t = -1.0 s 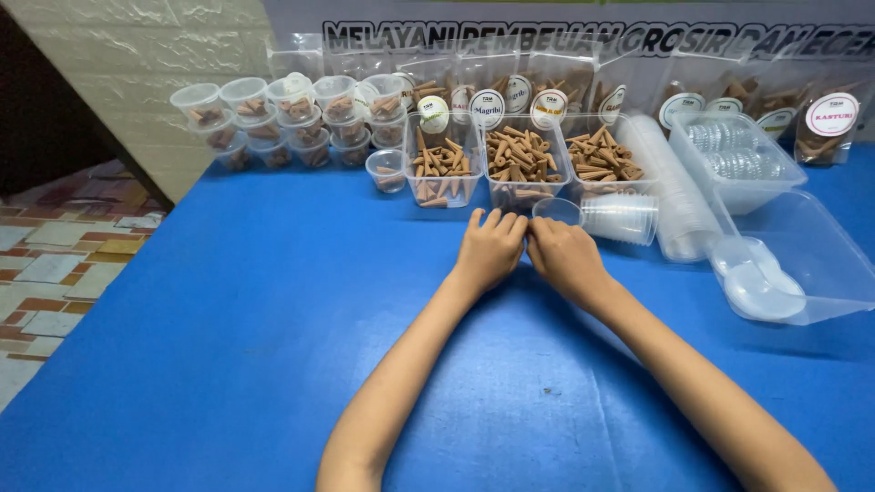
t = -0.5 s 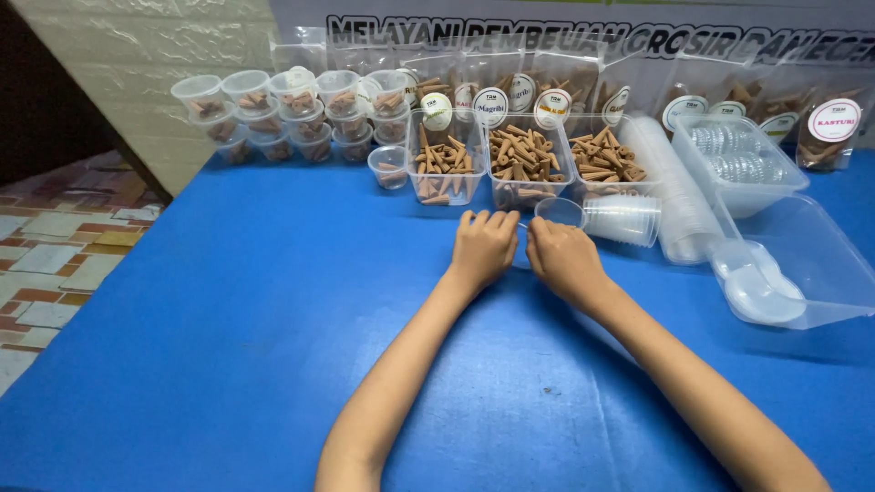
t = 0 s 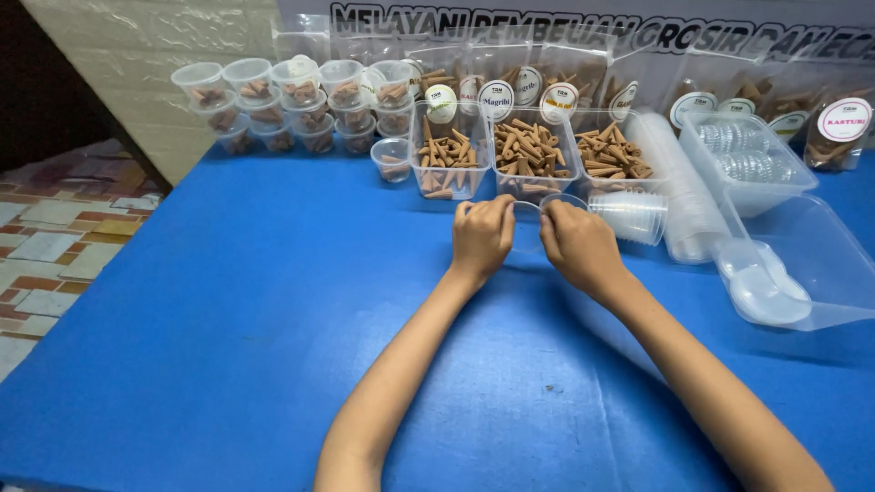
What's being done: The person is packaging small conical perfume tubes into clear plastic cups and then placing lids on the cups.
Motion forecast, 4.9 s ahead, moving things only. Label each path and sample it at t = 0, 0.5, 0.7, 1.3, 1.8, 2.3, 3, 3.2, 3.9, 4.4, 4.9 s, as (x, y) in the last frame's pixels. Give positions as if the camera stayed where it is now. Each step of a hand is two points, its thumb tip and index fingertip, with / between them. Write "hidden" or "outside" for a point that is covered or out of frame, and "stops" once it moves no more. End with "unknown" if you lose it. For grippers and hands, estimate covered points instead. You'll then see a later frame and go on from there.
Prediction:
clear round plastic lid: (526, 234) (533, 240) (532, 224) (564, 210) (553, 211) (557, 208) (540, 224) (542, 227) (542, 229) (542, 220) (545, 210)
clear plastic cup with brown cones: (562, 215) (562, 215) (562, 215) (562, 215) (557, 223) (557, 222) (542, 238) (544, 241) (543, 244) (545, 235) (546, 227)
left hand: (513, 206)/(515, 200) (530, 205)/(529, 206) (512, 198)/(510, 204) (530, 221)/(529, 201) (529, 248)/(529, 205) (522, 243)/(518, 201) (523, 256)/(539, 212) (529, 263)/(536, 215) (538, 263)/(532, 216) (530, 257)/(522, 210) (524, 246)/(525, 203)
right hand: (542, 218)/(548, 222) (546, 215)/(542, 221) (539, 230)/(539, 220) (601, 225)/(564, 208) (563, 225)/(549, 211) (559, 228)/(559, 206) (547, 235)/(540, 221) (542, 249)/(535, 221) (554, 262)/(534, 215) (544, 251)/(542, 200) (551, 251)/(545, 192)

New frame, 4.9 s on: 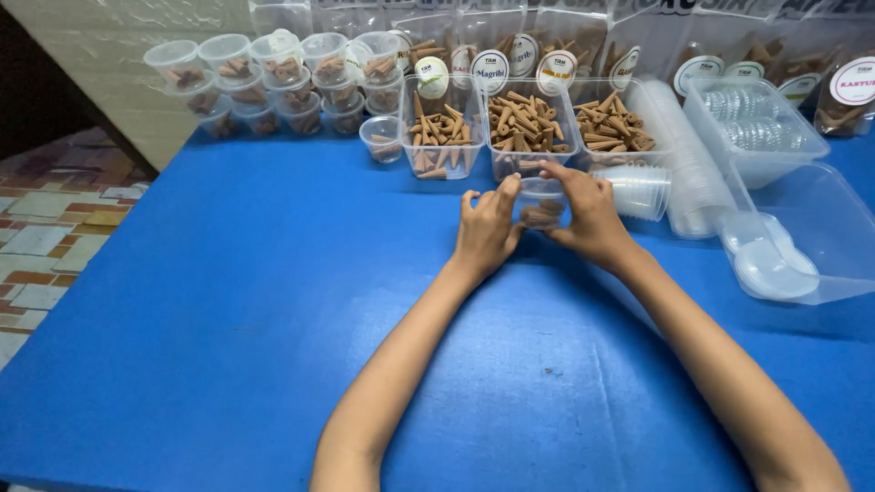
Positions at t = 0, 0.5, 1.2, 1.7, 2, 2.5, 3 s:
clear round plastic lid: (541, 187) (541, 197) (534, 194) (536, 201) (536, 193) (424, 162) (378, 128)
clear plastic cup with brown cones: (541, 205) (539, 215) (533, 210) (534, 218) (533, 207) (425, 171) (381, 138)
left hand: (521, 224)/(520, 180) (514, 229)/(529, 186) (521, 235)/(526, 185) (519, 229)/(527, 195) (519, 202)/(532, 189) (408, 183)/(403, 155) (373, 173)/(359, 133)
right hand: (548, 229)/(541, 168) (551, 232)/(535, 184) (536, 230)/(536, 174) (543, 232)/(540, 199) (533, 234)/(545, 193) (422, 205)/(422, 186) (379, 173)/(378, 131)

